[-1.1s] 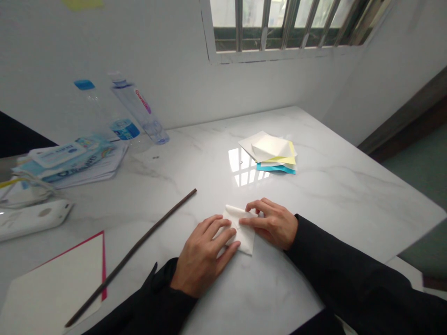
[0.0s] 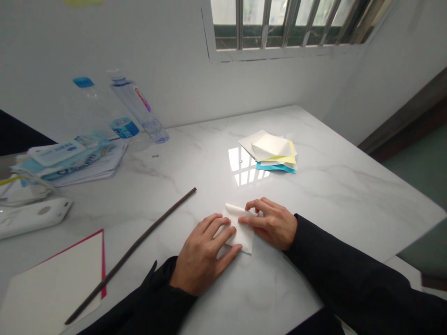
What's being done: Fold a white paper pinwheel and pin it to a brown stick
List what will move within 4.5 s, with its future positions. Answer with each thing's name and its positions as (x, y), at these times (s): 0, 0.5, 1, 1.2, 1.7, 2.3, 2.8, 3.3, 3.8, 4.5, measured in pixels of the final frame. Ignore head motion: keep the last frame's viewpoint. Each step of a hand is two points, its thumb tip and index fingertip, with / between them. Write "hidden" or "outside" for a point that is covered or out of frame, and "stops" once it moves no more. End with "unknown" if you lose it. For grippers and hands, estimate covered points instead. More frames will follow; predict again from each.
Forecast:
right hand: (251, 223)/(240, 222) (250, 223)/(240, 223) (250, 223)/(240, 223) (250, 223)/(240, 223) (250, 223)/(240, 223) (240, 210)/(232, 207) (238, 212)/(233, 211) (254, 219)/(248, 220) (239, 213)/(232, 210) (267, 221)/(257, 219)

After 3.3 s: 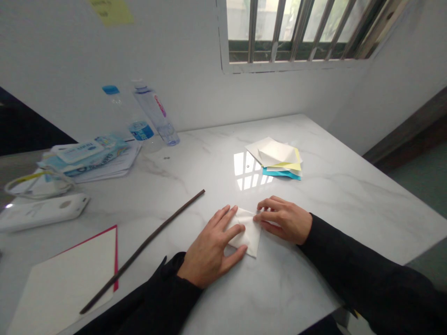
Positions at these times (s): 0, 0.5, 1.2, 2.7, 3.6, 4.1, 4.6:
left hand: (242, 246)/(245, 233) (242, 245)/(245, 232) (242, 246)/(245, 233) (243, 248)/(246, 233) (242, 241)/(245, 231) (241, 240)/(245, 230) (242, 240)/(241, 216)
right hand: (261, 222)/(255, 222) (246, 215)/(239, 212) (274, 224)/(263, 223) (254, 227)/(241, 222) (257, 228)/(245, 221) (259, 228)/(248, 218) (250, 231)/(238, 221)

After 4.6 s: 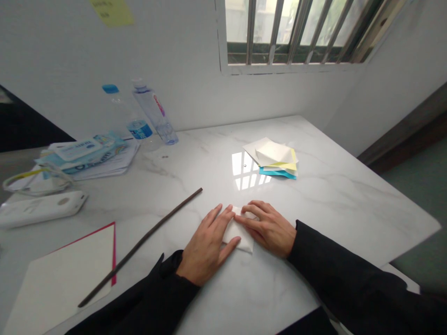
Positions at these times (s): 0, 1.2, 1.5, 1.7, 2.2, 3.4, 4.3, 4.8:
left hand: (238, 237)/(238, 213) (237, 236)/(236, 225) (234, 235)/(233, 226) (228, 233)/(231, 232) (228, 239)/(237, 234) (234, 241)/(237, 234) (233, 239)/(244, 233) (234, 237)/(244, 232)
right hand: (246, 228)/(234, 219) (252, 222)/(246, 215) (248, 223)/(244, 225) (247, 227)/(243, 228) (244, 230)/(234, 221) (247, 232)/(243, 228) (253, 225)/(249, 224) (257, 221)/(252, 219)

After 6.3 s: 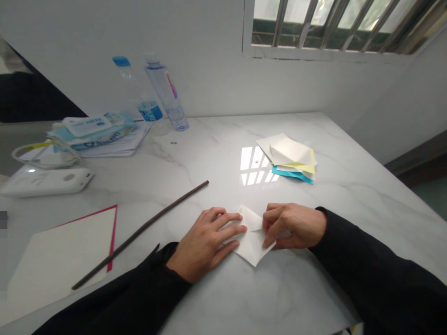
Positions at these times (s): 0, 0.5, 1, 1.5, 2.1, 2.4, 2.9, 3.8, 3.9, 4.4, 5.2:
right hand: (271, 248)/(264, 251) (265, 265)/(259, 265) (256, 253)/(254, 251) (254, 241)/(248, 227) (255, 239)/(254, 230) (267, 232)/(266, 234) (276, 230)/(268, 229) (277, 231)/(265, 227) (274, 237)/(260, 231) (281, 237)/(268, 229) (285, 232)/(272, 225)

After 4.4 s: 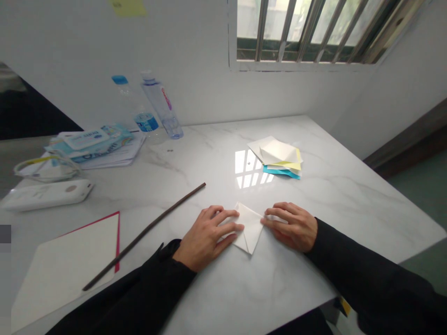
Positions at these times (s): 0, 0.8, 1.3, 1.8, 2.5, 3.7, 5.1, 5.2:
left hand: (235, 234)/(243, 230) (236, 234)/(244, 230) (236, 235)/(244, 230) (239, 238)/(243, 230) (242, 249)/(245, 230) (247, 269)/(248, 229) (242, 279)/(261, 245) (243, 281)/(261, 246)
right hand: (273, 228)/(261, 222) (276, 222)/(265, 217) (263, 259)/(249, 255) (273, 240)/(259, 227) (239, 217)/(229, 207) (217, 199)/(216, 185) (220, 193)/(216, 184) (220, 194)/(217, 185)

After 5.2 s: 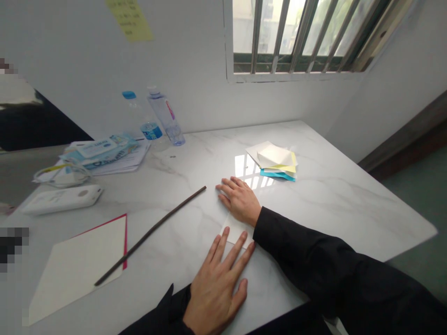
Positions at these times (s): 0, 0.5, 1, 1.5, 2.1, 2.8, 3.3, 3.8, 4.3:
small metal pin: (247, 167) (247, 167) hidden hidden hidden (243, 170) (246, 187) (243, 196) (245, 218)
left hand: (241, 277)/(258, 243) (240, 286)/(255, 247) (247, 258)/(251, 230) (241, 256)/(249, 229) (239, 259)/(247, 230) (242, 260)/(247, 232) stops
right hand: (220, 196)/(217, 187) (222, 194)/(216, 188) (227, 195)/(216, 187) (227, 181)/(223, 175) (247, 167)/(245, 166) (245, 168)/(244, 170) (244, 187)/(249, 188) (245, 200)/(243, 198) (243, 218)/(245, 221)

